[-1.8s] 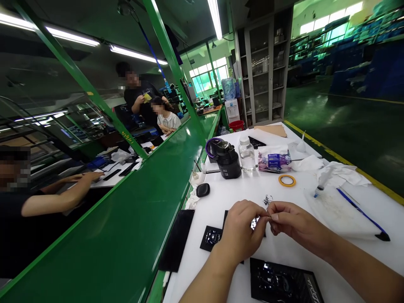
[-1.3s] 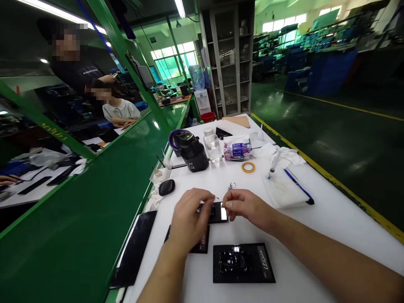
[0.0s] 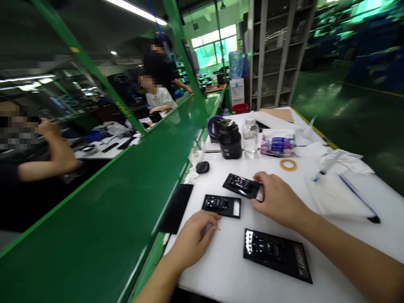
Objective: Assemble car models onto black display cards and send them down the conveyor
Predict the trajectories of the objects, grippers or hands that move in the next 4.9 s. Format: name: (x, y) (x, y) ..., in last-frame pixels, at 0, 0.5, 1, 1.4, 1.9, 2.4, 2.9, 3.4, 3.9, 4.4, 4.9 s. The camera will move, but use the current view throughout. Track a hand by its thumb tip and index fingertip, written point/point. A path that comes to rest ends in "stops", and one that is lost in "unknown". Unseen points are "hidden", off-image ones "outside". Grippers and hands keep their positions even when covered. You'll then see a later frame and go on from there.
black display card with model car: (222, 205) (222, 205) (204, 272) (193, 269) (201, 269) (198, 269) (192, 272) (191, 269) (188, 271) stops
black display card with model car: (243, 186) (224, 211) stops
left hand: (213, 228)/(216, 232) (163, 253)/(168, 250) (176, 267)/(181, 267) (185, 270)/(190, 270) (188, 276)/(191, 275) (190, 277)/(187, 242) (187, 274)/(184, 242) (188, 262)/(186, 237) (189, 265)/(186, 240) (187, 264)/(185, 241) (188, 261)/(184, 238)

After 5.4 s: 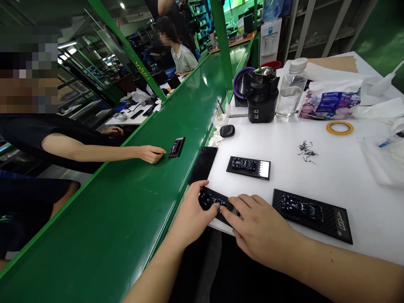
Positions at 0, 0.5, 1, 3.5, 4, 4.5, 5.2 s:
black display card with model car: (218, 205) (218, 203) (217, 206) (48, 256) (48, 256) hidden hidden
black display card with model car: (177, 147) (177, 147) (177, 147) (158, 165) (215, 144) outside outside
clear glue syringe with blue tip: (394, 138) (394, 138) hidden hidden hidden outside outside
left hand: (214, 202)/(208, 184) (213, 201)/(209, 180) (214, 204)/(209, 184) (164, 174)/(142, 157) (218, 165)/(195, 131) (317, 172)/(344, 125) (317, 174)/(338, 129)

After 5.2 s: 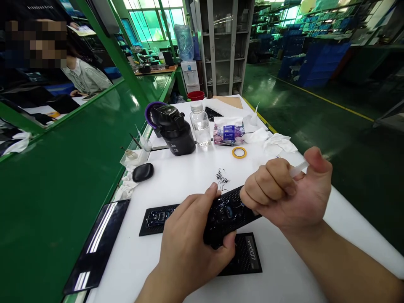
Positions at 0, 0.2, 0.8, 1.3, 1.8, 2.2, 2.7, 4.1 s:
black display card with model car: (231, 214) (229, 213) (228, 213) (225, 213) (183, 238) (153, 268) (164, 243) (165, 225)
clear glue syringe with blue tip: (287, 176) (285, 173) (284, 172) (247, 202) (276, 156) (265, 160) hidden (267, 158)
left hand: (223, 227)/(220, 186) (223, 225)/(220, 185) (224, 223)/(221, 187) (220, 223)/(225, 193) (176, 267)/(172, 212) (138, 296)/(149, 244) (159, 261)/(168, 195) (192, 272)/(198, 259)
right hand: (319, 140)/(295, 190) (314, 138)/(291, 189) (313, 137)/(289, 188) (268, 211)/(241, 217) (272, 140)/(276, 145) (256, 150)/(257, 152) (250, 159)/(251, 147) (188, 264)/(189, 272)

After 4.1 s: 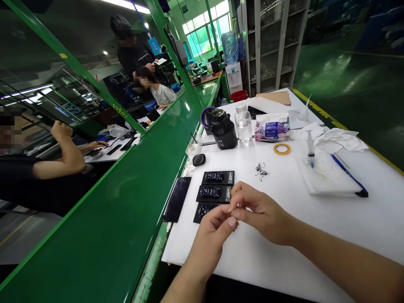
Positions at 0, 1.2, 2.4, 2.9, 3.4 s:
left hand: (235, 218)/(239, 215) (229, 211)/(230, 215) (232, 229)/(232, 230) (228, 239)/(231, 244) (226, 237)/(228, 245)
right hand: (233, 211)/(233, 215) (237, 210)/(236, 210) (237, 223)/(245, 233) (234, 239)/(240, 246) (235, 238)/(237, 242)

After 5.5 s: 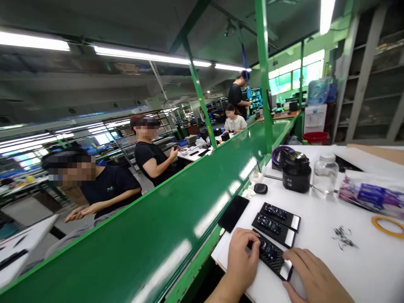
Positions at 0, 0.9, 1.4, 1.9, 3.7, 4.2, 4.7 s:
left hand: (254, 241)/(258, 246) (262, 245)/(265, 248) (259, 247)/(261, 241) (256, 251)/(259, 234) (260, 253)/(259, 231) (258, 254)/(257, 229) (261, 255)/(257, 228)
right hand: (290, 278)/(280, 258) (286, 279)/(273, 253) (285, 279)/(267, 252) (287, 279)/(265, 253) unknown

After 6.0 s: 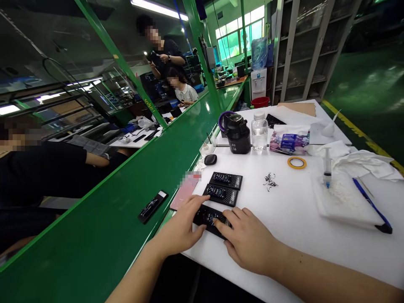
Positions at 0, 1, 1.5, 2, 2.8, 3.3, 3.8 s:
black display card with model car: (212, 221) (106, 254) (63, 267) hidden hidden hidden hidden
black display card with model car: (153, 206) (153, 206) (135, 217) (206, 210) (307, 201) (303, 202) (302, 202)
clear glue syringe with blue tip: (327, 168) (327, 168) (327, 168) (309, 155) (392, 171) (390, 181) (385, 182)
right hand: (227, 241)/(214, 222) (232, 240)/(221, 239) unknown

